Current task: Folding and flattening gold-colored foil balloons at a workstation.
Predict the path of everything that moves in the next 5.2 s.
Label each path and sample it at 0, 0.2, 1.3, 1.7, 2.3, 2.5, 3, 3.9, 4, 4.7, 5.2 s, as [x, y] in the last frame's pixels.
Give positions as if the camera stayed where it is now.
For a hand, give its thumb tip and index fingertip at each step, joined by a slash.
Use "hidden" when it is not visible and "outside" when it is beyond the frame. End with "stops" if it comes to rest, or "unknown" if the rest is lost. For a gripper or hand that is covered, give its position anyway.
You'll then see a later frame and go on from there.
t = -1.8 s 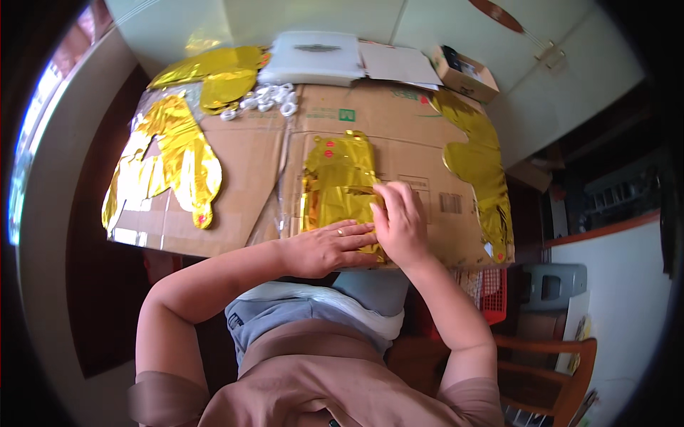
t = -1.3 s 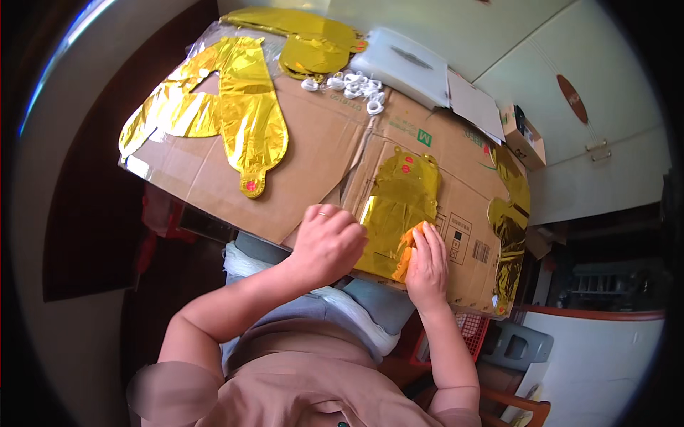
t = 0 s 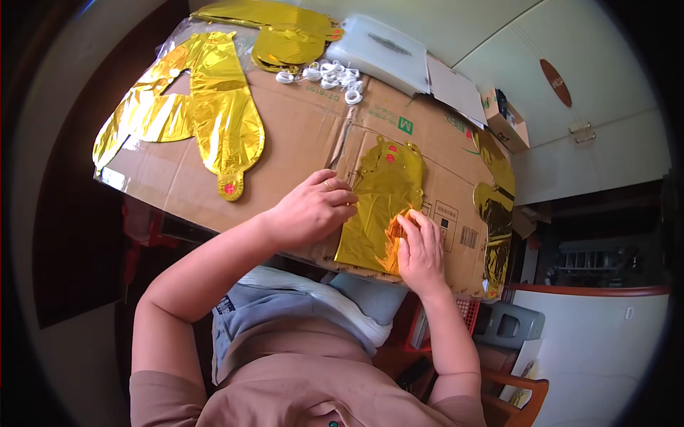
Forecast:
gold foil balloon: [383, 205] [381, 206] [370, 243] [378, 238] [379, 240] [379, 239] [381, 231] [381, 225] [381, 224] [378, 238] [378, 237]
left hand: [340, 219]/[351, 209] [336, 223]/[353, 210] [323, 263]/[343, 255] [328, 254]/[354, 242] [329, 257]/[350, 241] [331, 255]/[349, 241] [336, 239]/[348, 235] [338, 235]/[348, 229] stops
right hand: [403, 240]/[403, 217] [408, 235]/[411, 216] [395, 274]/[399, 251] [405, 257]/[411, 243] [404, 293]/[406, 264] [395, 283]/[404, 258] [405, 264]/[408, 252] [413, 250]/[414, 242] stops

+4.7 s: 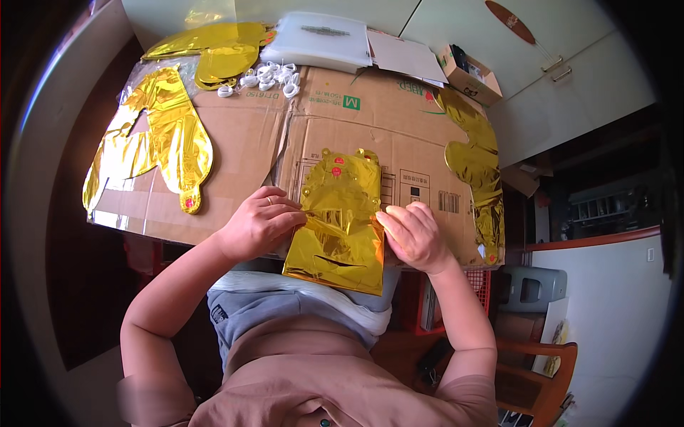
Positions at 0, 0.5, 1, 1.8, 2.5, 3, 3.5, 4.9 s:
gold foil balloon: [340, 221] [340, 220] [340, 219] [343, 191] [347, 182] [343, 186] [349, 187] [351, 188]
left hand: [297, 225]/[302, 218] [297, 225]/[302, 218] [296, 223]/[300, 216] [296, 209]/[294, 205] [301, 200]/[298, 170] [301, 203]/[298, 167] [345, 207]/[358, 178] [347, 205]/[344, 160]
right hand: [390, 229]/[382, 215] [386, 229]/[379, 217] [385, 245]/[385, 222] [382, 222]/[390, 226] [381, 218]/[391, 223] [373, 214]/[389, 225] stops

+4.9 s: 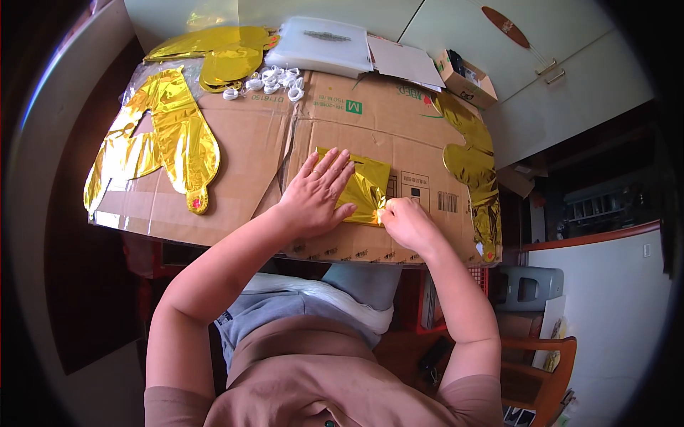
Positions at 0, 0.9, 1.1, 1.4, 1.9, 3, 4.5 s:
gold foil balloon: [355, 189] [355, 189] [354, 188] [353, 188] hidden [334, 209] [337, 257]
right hand: [381, 212]/[387, 220] [394, 192]/[402, 169] [357, 193]/[370, 159] [357, 197]/[378, 160] unknown

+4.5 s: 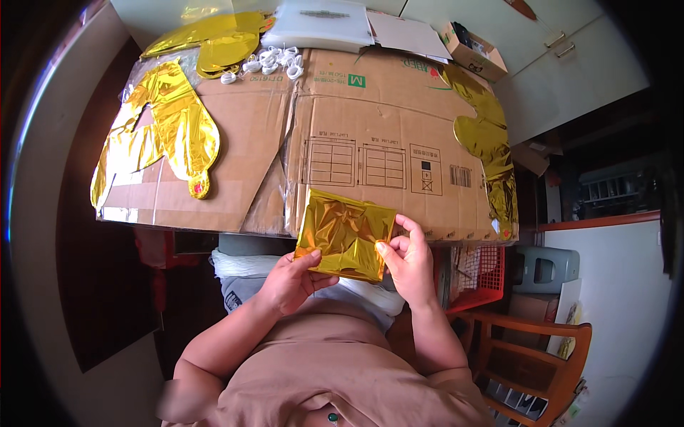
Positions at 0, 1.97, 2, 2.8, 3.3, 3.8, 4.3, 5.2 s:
gold foil balloon: [345, 236] [376, 187] [377, 187] [370, 189] [371, 191] [374, 191] [375, 171] [367, 190]
left hand: [315, 251]/[330, 246] [323, 202]/[326, 174] [328, 207]/[332, 181] [347, 227]/[363, 199] [375, 211]/[367, 161] [364, 202]/[364, 159] [330, 166]/[344, 147] [357, 234]/[364, 192]
right hand: [379, 245]/[396, 218] [406, 198]/[398, 203] [406, 196]/[398, 201] [399, 201]/[389, 201] [393, 204]/[385, 206] [395, 211]/[392, 202] [409, 189]/[413, 177] [396, 168]/[395, 159]

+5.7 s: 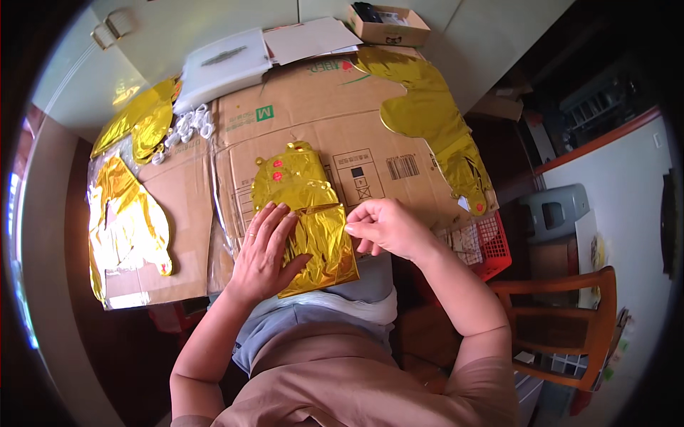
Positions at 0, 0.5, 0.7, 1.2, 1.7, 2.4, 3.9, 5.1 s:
gold foil balloon: [306, 219] [303, 218] [303, 218] [302, 217] [302, 217] [301, 215] [298, 214] [317, 278]
left hand: [304, 258]/[293, 213] [302, 258]/[291, 215] [303, 258]/[292, 214] [305, 258]/[293, 213] [302, 256]/[290, 214] [297, 252]/[299, 226] [302, 254]/[303, 224] [320, 332]/[316, 317]
right hand: [347, 227]/[349, 226] [326, 222]/[332, 226] [325, 222]/[326, 226] [321, 214]/[326, 218] [326, 214]/[333, 218] [329, 205]/[333, 179] [321, 198]/[328, 196] [364, 303]/[362, 301]

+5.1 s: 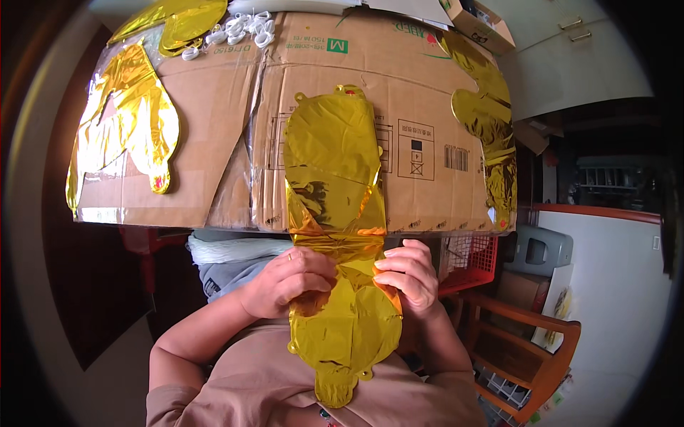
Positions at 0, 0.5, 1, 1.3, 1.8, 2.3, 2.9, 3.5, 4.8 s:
gold foil balloon: [340, 240] [337, 258] [345, 220] [349, 162] [345, 143] [343, 136] [344, 144] [346, 147] [344, 150]
left hand: [327, 300]/[333, 284] [320, 315]/[336, 302] [321, 266]/[340, 252] [321, 196]/[335, 182] [316, 156]/[320, 114] [322, 132]/[328, 93] [369, 117]/[385, 102] [372, 115]/[382, 104] [374, 133]/[376, 109]
right hand: [380, 280]/[380, 277] [380, 276]/[379, 266] [390, 208]/[391, 198] [389, 148]/[387, 139] [393, 147]/[391, 118] unknown

